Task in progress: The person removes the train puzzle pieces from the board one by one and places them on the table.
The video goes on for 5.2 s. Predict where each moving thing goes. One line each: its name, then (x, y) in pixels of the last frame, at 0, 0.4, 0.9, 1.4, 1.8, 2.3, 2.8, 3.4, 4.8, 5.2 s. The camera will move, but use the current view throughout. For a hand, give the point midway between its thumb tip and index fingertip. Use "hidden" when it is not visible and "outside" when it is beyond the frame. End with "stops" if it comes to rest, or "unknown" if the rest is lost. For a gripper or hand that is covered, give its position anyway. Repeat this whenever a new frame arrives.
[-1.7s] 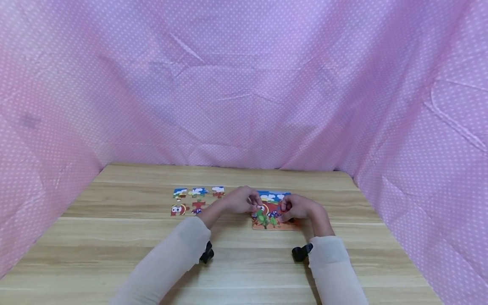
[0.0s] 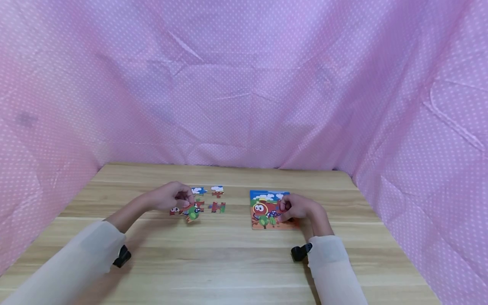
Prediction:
corner puzzle piece with green tree and train front: (191, 214) (181, 224) (172, 229) stops
left hand: (185, 207) (175, 215) (169, 224) (173, 223) (187, 218) (219, 215) (248, 213) (265, 218) (266, 223) (266, 223)

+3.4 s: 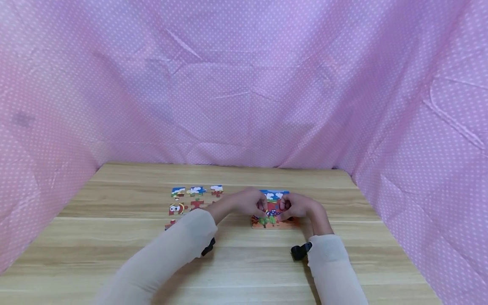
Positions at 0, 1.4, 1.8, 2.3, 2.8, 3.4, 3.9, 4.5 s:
edge puzzle piece with cactus and purple wheels: (273, 220) (273, 220) (273, 220) (274, 220) (271, 217) (253, 209) (231, 208) (209, 213)
left hand: (264, 217) (266, 223) (266, 223) (266, 221) (262, 217) (242, 210) (219, 209) (194, 216)

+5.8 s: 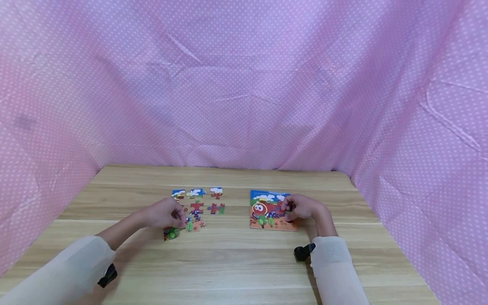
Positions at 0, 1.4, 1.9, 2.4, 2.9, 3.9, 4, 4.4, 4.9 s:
left hand: (180, 228) (204, 219) (233, 215) (261, 215) (276, 220) (280, 221) stops
right hand: (283, 217) (283, 216) (283, 215) (284, 212) (289, 209) stops

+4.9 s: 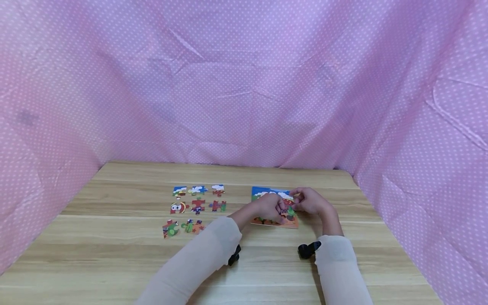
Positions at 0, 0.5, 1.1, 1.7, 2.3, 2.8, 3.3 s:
corner puzzle piece with green bush on orange ground: (290, 217) (287, 211) (262, 205) (240, 208) (223, 215) (218, 218) (217, 222)
left hand: (283, 219) (278, 209) (257, 204) (234, 207) (216, 214) (209, 218) (209, 222)

